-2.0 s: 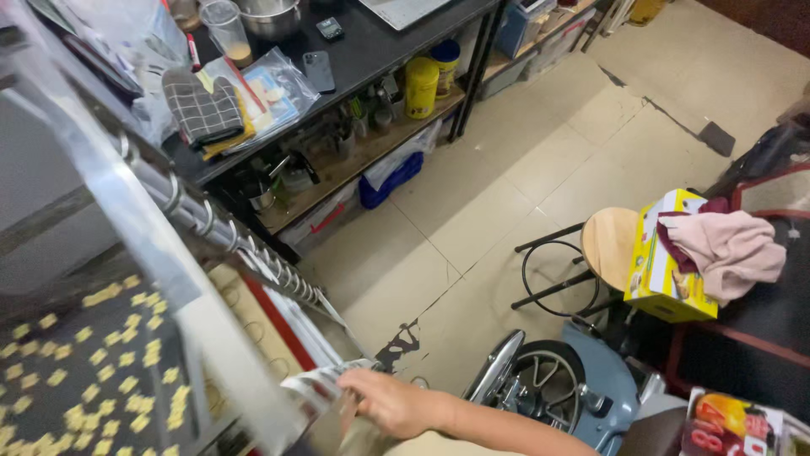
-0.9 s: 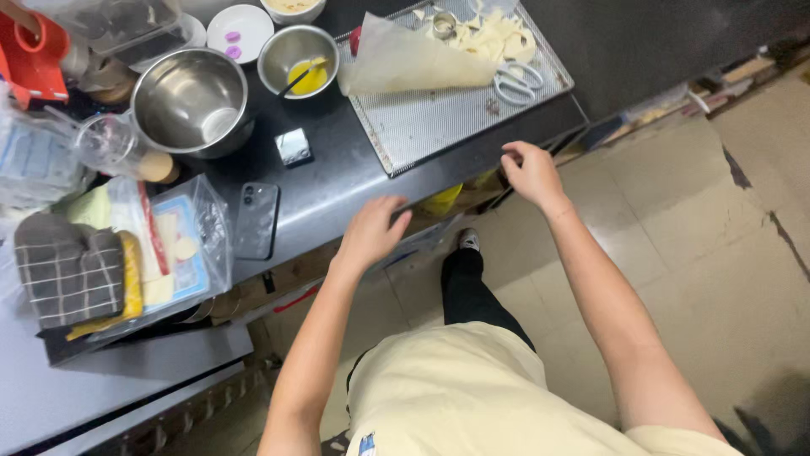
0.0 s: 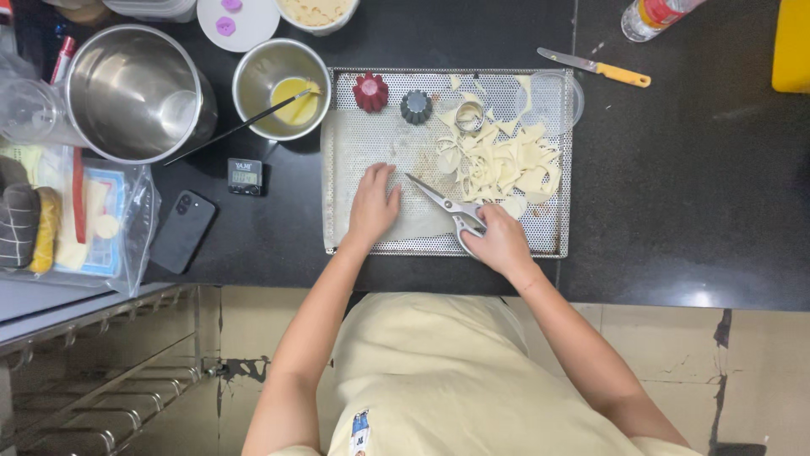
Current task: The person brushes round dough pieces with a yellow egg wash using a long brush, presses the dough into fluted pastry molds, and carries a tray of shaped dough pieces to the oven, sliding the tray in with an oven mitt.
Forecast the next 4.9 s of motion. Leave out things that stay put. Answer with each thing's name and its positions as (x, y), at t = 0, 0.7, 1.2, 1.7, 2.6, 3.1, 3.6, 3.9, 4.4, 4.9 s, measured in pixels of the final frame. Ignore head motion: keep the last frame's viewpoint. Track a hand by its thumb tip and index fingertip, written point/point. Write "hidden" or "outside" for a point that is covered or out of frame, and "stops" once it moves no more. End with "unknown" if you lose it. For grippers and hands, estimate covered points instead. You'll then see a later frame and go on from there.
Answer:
small steel bowl of yellow liquid: (281, 89) (281, 89) (281, 89) (281, 89) (290, 135) (690, 293) outside outside outside outside
long black-handled brush: (240, 127) (240, 127) (240, 127) (240, 127) (234, 174) (563, 233) outside outside outside outside
grey-handled scissors: (456, 210) (473, 222) (467, 212) (498, 232) (461, 212) (484, 232) (484, 232) hidden hidden hidden
sheet of parchment paper: (386, 177) (397, 195) (397, 195) (397, 195) (397, 195) (397, 195) (397, 195) hidden hidden hidden
large dark grey fluted mold: (416, 106) (426, 124) (424, 122) (432, 110) (419, 102) (419, 102) hidden hidden hidden hidden
left hand: (401, 189)/(395, 164) (425, 148)/(430, 116) (426, 143)/(424, 110) (438, 124)/(440, 88) (283, 169)/(284, 167) (570, 267)/(573, 263) outside outside outside outside
right hand: (463, 228)/(480, 218) (477, 242)/(494, 225) (460, 227)/(474, 204) (409, 159)/(419, 127) (459, 232)/(462, 222) (609, 268)/(618, 255) outside outside outside outside

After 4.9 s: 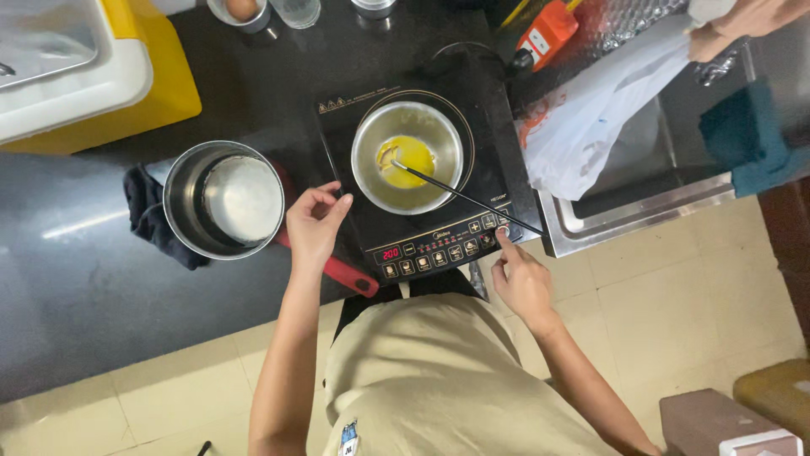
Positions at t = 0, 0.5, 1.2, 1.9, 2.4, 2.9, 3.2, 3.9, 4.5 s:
long black-handled brush: (466, 198) (490, 190) (486, 184) (503, 196) (520, 201) (495, 196) (516, 188) (548, 187) (499, 196)
left hand: (345, 198)/(337, 199) (362, 186)/(361, 173) (374, 181)/(369, 160) (375, 182)/(371, 162) (375, 182)/(371, 164) (377, 180)/(372, 161) (376, 179)/(371, 161) (369, 186)/(365, 168) (479, 289)/(486, 274)
right hand: (497, 261)/(499, 227) (499, 193)/(497, 187) (486, 194)/(480, 189) (504, 189)/(499, 185) (519, 195)/(512, 189) (504, 192)/(495, 186) (511, 183)/(500, 179) (560, 191)/(549, 188) (505, 196)/(498, 191)

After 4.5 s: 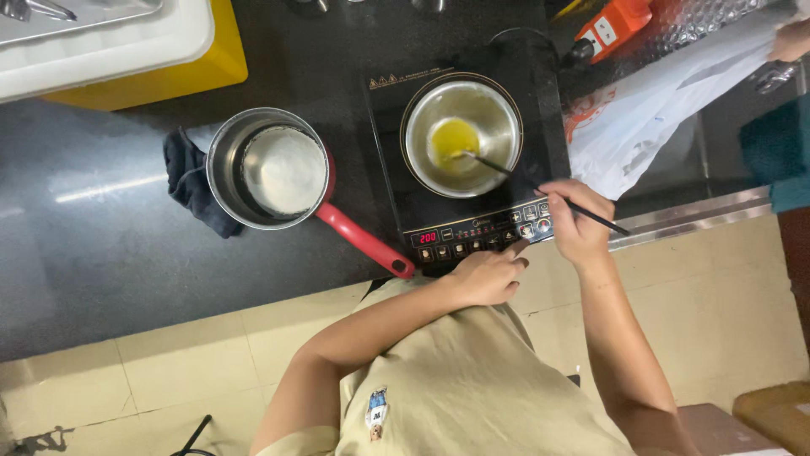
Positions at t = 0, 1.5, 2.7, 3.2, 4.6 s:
long black-handled brush: (540, 191) (563, 173) (571, 156) (570, 146) (538, 171)
left hand: (512, 284)/(519, 269) (530, 264)/(535, 251) (534, 238)/(537, 221) (545, 239)/(542, 221) (411, 173)/(411, 179)
right hand: (557, 190)/(549, 184) (579, 173)/(569, 170) (590, 153)/(578, 153) (588, 143)/(575, 140) (551, 163)/(540, 162)

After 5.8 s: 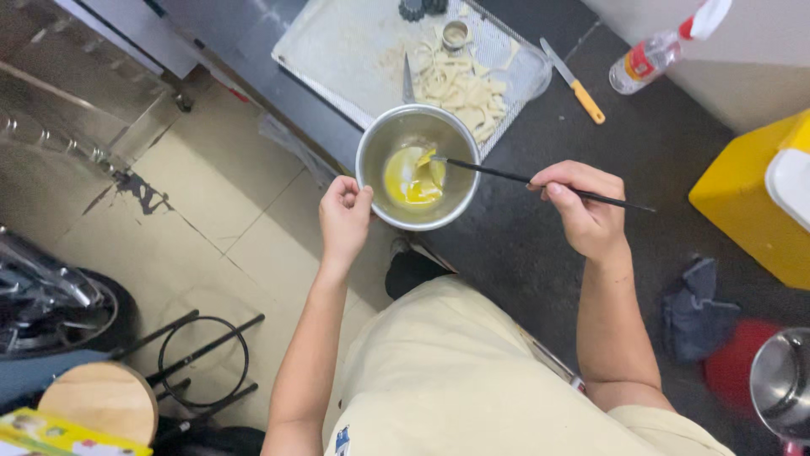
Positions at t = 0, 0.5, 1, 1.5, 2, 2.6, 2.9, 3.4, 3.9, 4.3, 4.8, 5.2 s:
small steel bowl of yellow liquid: (416, 167) outside outside outside stops
long black-handled brush: (538, 184) (519, 46) outside (509, 7) stops
round dough piece: hidden outside outside outside outside outside outside outside outside outside (375, 12) (371, 0)
left hand: (368, 186)/(364, 194) outside outside outside outside outside outside (339, 5)/outside outside (344, 43)/(350, 42) (334, 46)/(338, 48) (335, 44)/(340, 46)
right hand: (552, 192)/(538, 189) (528, 51)/(522, 51) outside (505, 78)/(508, 84) (303, 41)/(309, 45) outside outside (359, 8)/outside (349, 15)/(352, 6) (362, 37)/(364, 36) (385, 51)/(397, 54) (368, 60)/(392, 30)

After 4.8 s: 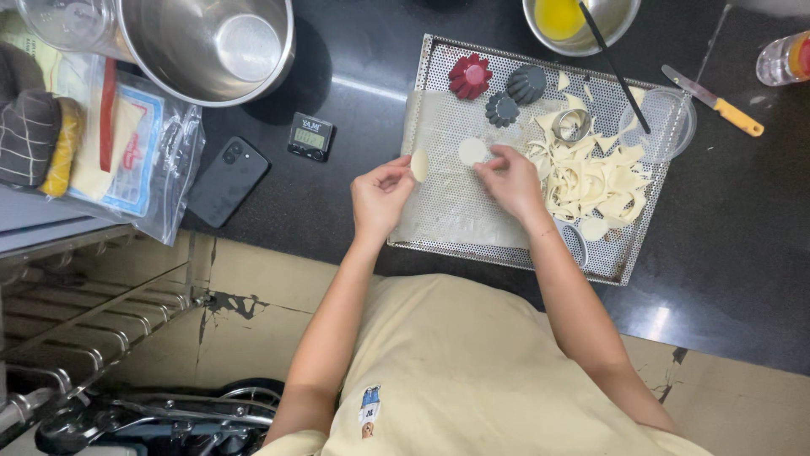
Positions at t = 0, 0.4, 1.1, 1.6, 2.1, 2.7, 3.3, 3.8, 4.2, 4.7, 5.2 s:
round dough piece: (419, 165) (430, 172) (441, 171) (462, 179) (462, 184) (461, 189) (464, 190) (457, 181) (489, 190) (442, 198) (447, 198)
round dough piece: hidden hidden hidden hidden hidden hidden hidden (504, 164) (507, 189) (482, 191) (482, 191)
left hand: (410, 175)/(412, 170) (420, 182)/(421, 177) (433, 180)/(434, 173) (462, 196)/(463, 187) (467, 201)/(467, 194) (465, 208)/(463, 200) (461, 199)/(461, 196) (456, 190)/(454, 188) (471, 208)/(469, 197) (442, 194)/(441, 191) (462, 164)/(460, 132)
right hand: (473, 159)/(479, 147) (458, 176)/(471, 133) (485, 162)/(489, 140) (477, 195)/(476, 185) (479, 199)/(478, 191) (480, 204)/(474, 197) (489, 195)/(489, 190) (521, 176)/(522, 170) (517, 208)/(522, 202) (572, 136)/(577, 118) (465, 149)/(475, 133)

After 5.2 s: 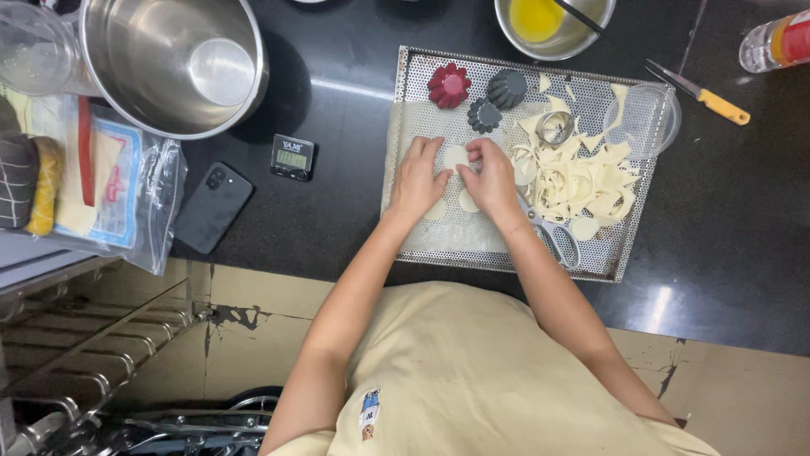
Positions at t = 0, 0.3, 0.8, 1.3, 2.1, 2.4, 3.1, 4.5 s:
left hand: (450, 171)/(445, 140) (453, 170)/(450, 140) (472, 161)/(473, 147) (459, 157)/(464, 155) (452, 158)/(445, 150) (437, 161)/(430, 149) (442, 188)/(442, 167) (413, 178)/(417, 149)
right hand: (450, 157)/(460, 140) (453, 159)/(459, 133) (473, 148)/(466, 135) (467, 157)/(464, 144) (447, 151)/(450, 143) (452, 151)/(456, 134) (435, 131)/(455, 138) (426, 202)/(427, 151)

